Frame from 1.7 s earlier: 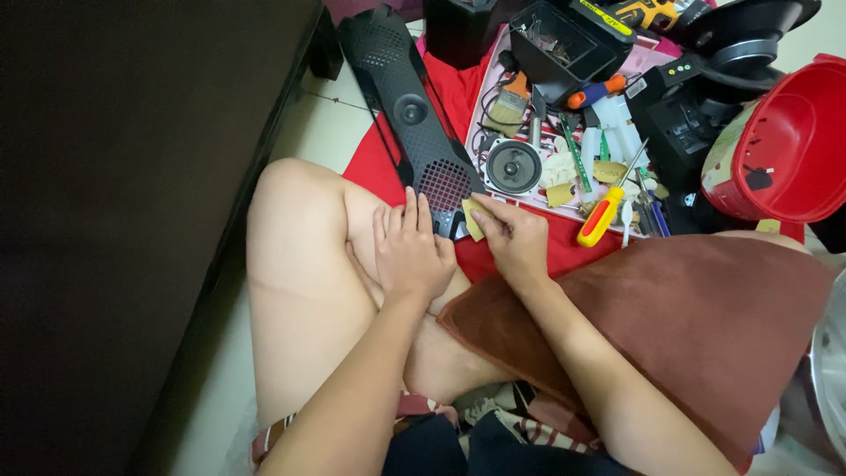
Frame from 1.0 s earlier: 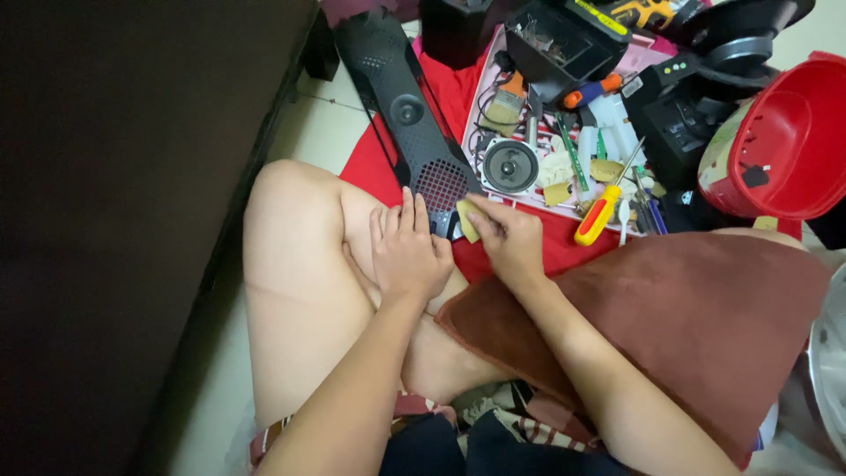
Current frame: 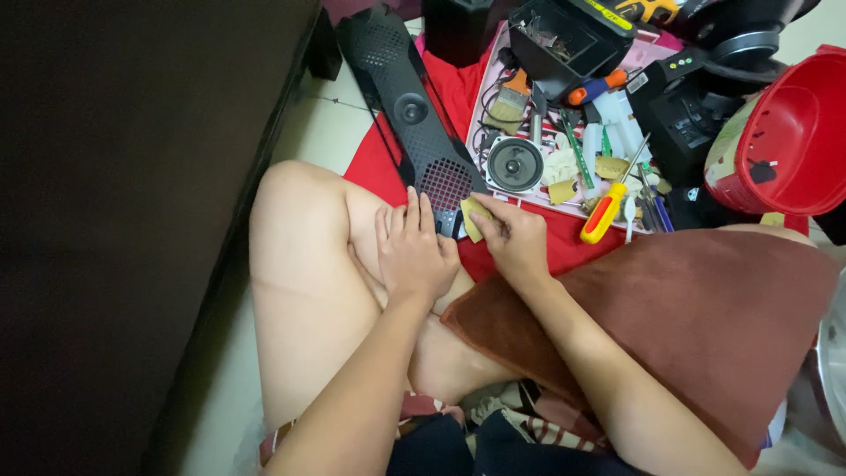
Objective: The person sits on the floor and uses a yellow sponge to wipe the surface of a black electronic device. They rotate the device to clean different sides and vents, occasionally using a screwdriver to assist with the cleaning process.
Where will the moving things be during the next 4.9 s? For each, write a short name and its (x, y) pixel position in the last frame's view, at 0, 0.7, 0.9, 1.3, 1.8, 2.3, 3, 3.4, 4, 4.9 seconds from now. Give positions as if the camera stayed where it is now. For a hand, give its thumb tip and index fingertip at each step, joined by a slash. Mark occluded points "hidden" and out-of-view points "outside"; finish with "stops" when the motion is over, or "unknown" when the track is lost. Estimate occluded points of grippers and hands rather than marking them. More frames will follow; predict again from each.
right hand: (475, 217)/(474, 198) (475, 218)/(473, 199) (476, 216)/(473, 200) (476, 221)/(472, 204) (477, 223)/(472, 206) (477, 220)/(472, 204) (474, 224)/(468, 210) (479, 223)/(474, 207) (477, 229)/(483, 221) (482, 217)/(492, 211)

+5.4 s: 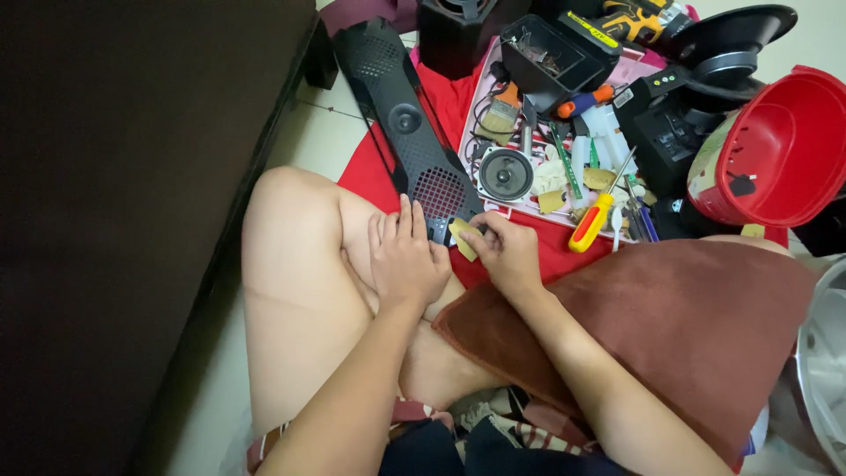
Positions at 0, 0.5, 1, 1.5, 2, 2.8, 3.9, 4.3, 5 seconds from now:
yellow sponge piece: (465, 238) (474, 223) (462, 248) (468, 230) (463, 242) (468, 238) (467, 230) (468, 227) (494, 221)
right hand: (465, 237)/(471, 229) (474, 221)/(484, 216) (462, 251)/(468, 240) (470, 231)/(479, 222) (465, 242)/(471, 234) (468, 235)/(476, 231) (468, 228)/(476, 223) (468, 227)/(477, 221) (501, 225)/(509, 220)

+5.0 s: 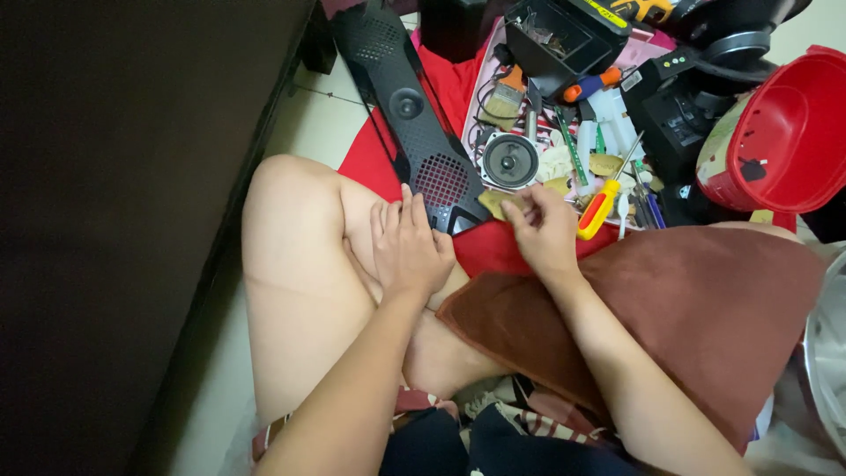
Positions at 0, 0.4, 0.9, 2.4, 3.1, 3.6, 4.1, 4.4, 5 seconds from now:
yellow sponge piece: (498, 204) (490, 206) (502, 197) (482, 208) (482, 211) (489, 206) (476, 217) (475, 217) (479, 212)
right hand: (506, 208)/(515, 203) (499, 210)/(500, 200) (508, 200)/(507, 182) (491, 215)/(501, 197) (488, 209)/(500, 201) (496, 202)/(506, 196) (483, 214)/(492, 205) (483, 213)/(491, 206) (488, 207)/(496, 203)

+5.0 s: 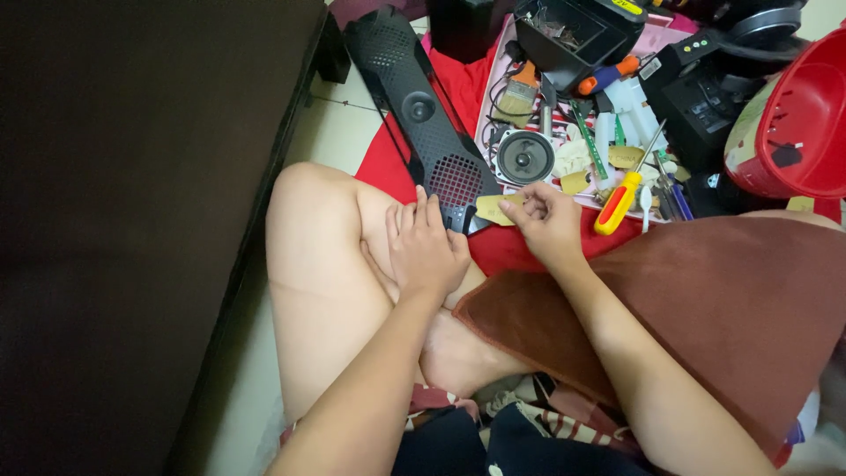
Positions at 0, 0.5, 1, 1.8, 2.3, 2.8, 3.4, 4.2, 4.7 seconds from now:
yellow sponge piece: (497, 209) (506, 202) (499, 208) (490, 218) (490, 216) (479, 206) (428, 170) (443, 186) (426, 134)
right hand: (505, 204)/(513, 199) (514, 198)/(524, 192) (506, 205)/(519, 199) (499, 214)/(509, 206) (497, 213)/(507, 205) (480, 202)/(497, 199) (428, 166)/(444, 161) (443, 183)/(463, 182) (427, 132)/(440, 126)

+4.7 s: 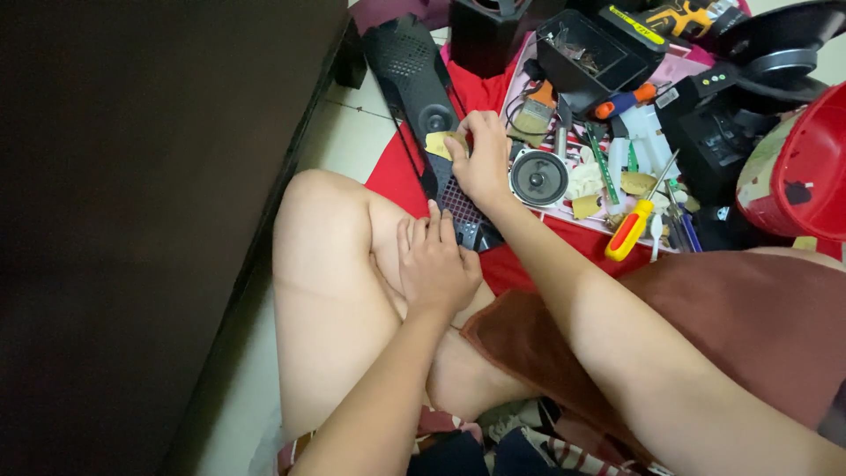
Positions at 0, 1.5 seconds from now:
yellow sponge piece: (444, 144) (479, 195)
right hand: (445, 143)/(459, 138) (470, 236)/(479, 192)

